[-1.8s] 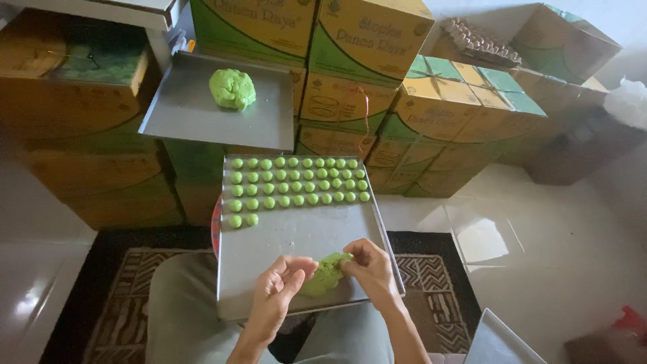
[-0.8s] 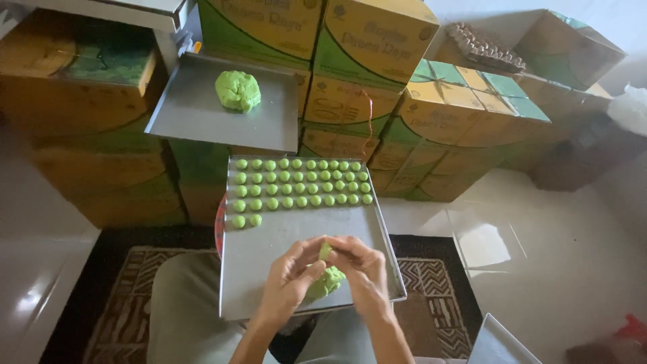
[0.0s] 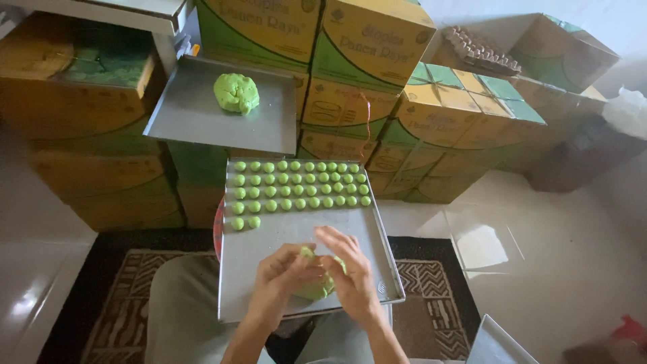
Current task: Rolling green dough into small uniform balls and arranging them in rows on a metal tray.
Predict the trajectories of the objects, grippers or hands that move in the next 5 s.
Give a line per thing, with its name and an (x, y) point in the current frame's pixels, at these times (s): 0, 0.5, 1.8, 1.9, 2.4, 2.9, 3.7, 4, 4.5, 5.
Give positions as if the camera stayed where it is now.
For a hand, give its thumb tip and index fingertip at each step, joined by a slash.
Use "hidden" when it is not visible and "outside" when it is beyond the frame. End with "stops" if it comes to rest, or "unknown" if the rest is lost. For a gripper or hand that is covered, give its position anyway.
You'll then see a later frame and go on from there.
small green dough ball: (306, 253) (302, 257) hidden hidden (290, 276) hidden hidden hidden hidden (292, 279)
left hand: (309, 260)/(316, 249) (309, 264)/(308, 252) (257, 242)/(301, 225) (277, 251)/(315, 229) (235, 240)/(293, 215) (248, 244)/(293, 219) (250, 244)/(299, 221) (247, 246)/(297, 222) (243, 243)/(284, 220) (254, 247)/(299, 223)
right hand: (325, 257)/(318, 232) (321, 276)/(320, 272) (292, 332)/(269, 266) (283, 331)/(270, 260) (297, 321)/(289, 261) (299, 346)/(266, 296) (279, 311)/(275, 272) (282, 329)/(272, 278) (292, 360)/(267, 314) (292, 291)/(287, 258)

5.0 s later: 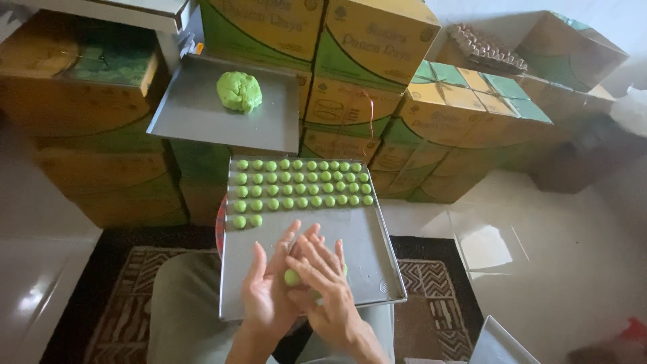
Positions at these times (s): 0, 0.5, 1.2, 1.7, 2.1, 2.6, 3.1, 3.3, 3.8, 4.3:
small green dough ball: (292, 277) (312, 264) (300, 254) (302, 253) (304, 256) (306, 253) (313, 260) (314, 264) hidden hidden
left hand: (254, 245)/(300, 221) (306, 263)/(329, 250) (294, 255)/(302, 242) (296, 257)/(304, 243) (301, 259)/(305, 244) (301, 258)/(309, 243) (315, 264)/(322, 251) (313, 266)/(323, 255) (244, 244)/(286, 221) (265, 245)/(312, 227)
right hand: (293, 289)/(288, 256) (300, 272)/(313, 250) (327, 277)/(322, 265) (322, 275)/(325, 272) (328, 281)/(329, 265) (345, 272)/(345, 271) (320, 264)/(324, 263) (315, 266)/(318, 242) (291, 348)/(263, 293) (283, 307)/(265, 285)

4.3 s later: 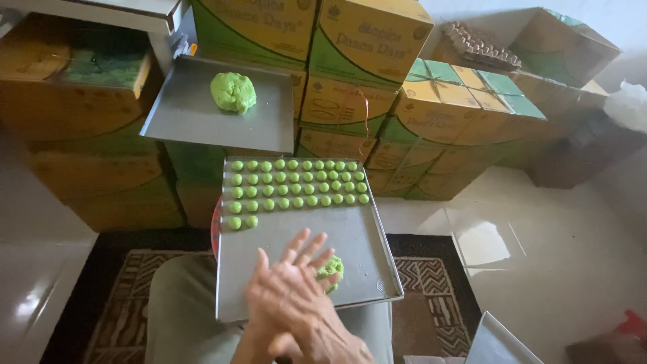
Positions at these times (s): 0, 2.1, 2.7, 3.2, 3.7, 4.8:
small green dough ball: hidden (308, 264) (299, 261) (295, 237) (271, 217) (269, 219)
left hand: (260, 247)/(307, 227) (302, 262)/(325, 252) (287, 255)/(310, 270) (275, 254)/(300, 249) (284, 266)/(300, 258) (290, 267)/(303, 260)
right hand: (279, 308)/(261, 286) (297, 276)/(305, 247) (291, 272)/(293, 251) (292, 244)/(290, 231) (276, 221)/(266, 210) (327, 257)/(321, 244)

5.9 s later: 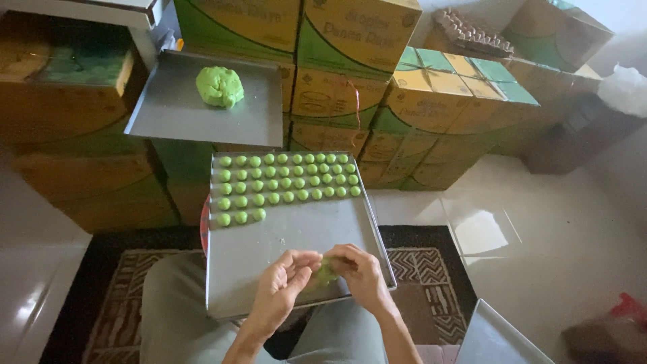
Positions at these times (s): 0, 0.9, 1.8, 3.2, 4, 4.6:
small green dough ball: hidden (309, 243) (303, 257) (283, 251) (286, 249) (282, 256)
left hand: (309, 269)/(318, 260) (312, 252)/(318, 241) (297, 252)/(314, 250) (278, 244)/(289, 242) (284, 249)/(292, 235) (263, 245)/(287, 217)
right hand: (333, 262)/(326, 259) (322, 253)/(310, 240) (307, 257)/(302, 249) (308, 264)/(308, 256) (308, 265)/(309, 263) (285, 275)/(279, 239)

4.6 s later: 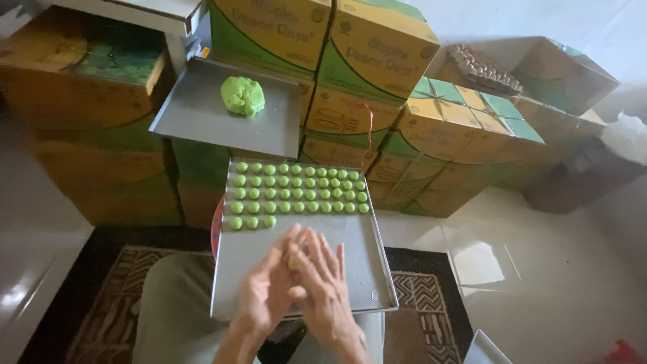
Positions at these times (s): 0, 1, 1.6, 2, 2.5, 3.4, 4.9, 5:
small green dough ball: (293, 263) hidden (264, 286) hidden hidden (298, 265) (303, 217) (296, 219)
left hand: (277, 250)/(301, 225) (241, 239)/(283, 218) (226, 239)/(271, 214) (230, 240)/(274, 217) (235, 241)/(281, 219) (280, 251)/(312, 237) (239, 239)/(259, 227) (233, 240)/(253, 227)
right hand: (294, 282)/(291, 246) (279, 336)/(254, 283) (283, 322)/(263, 279) (280, 329)/(252, 287) (278, 317)/(263, 276) (288, 274)/(299, 260) (301, 227)/(300, 212) (296, 226)/(293, 213)

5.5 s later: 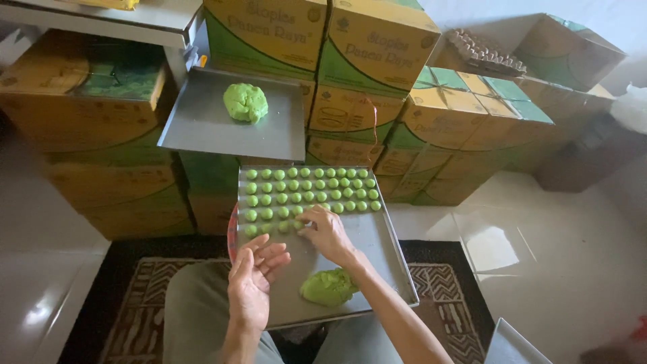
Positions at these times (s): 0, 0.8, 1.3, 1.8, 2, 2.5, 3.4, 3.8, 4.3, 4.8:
small piece of green dough: hidden hidden hidden hidden hidden hidden hidden (361, 268) (345, 264) (332, 281)
left hand: (248, 251)/(266, 236) (254, 252)/(270, 242) (283, 257)/(294, 247) (335, 271)/(343, 262) (333, 270)/(342, 264) (332, 271)/(342, 266) (332, 271)/(342, 267) (333, 272)/(344, 269) (343, 281)/(341, 255) (322, 267)/(335, 282)
right hand: (301, 231)/(297, 219) (330, 248)/(307, 247) (356, 276)/(351, 266) (350, 283)/(350, 272) (356, 282)/(351, 274) (360, 281)/(354, 274) (358, 284)/(356, 269) (367, 274)/(363, 267) (349, 269)/(344, 265) (334, 286)/(331, 271)

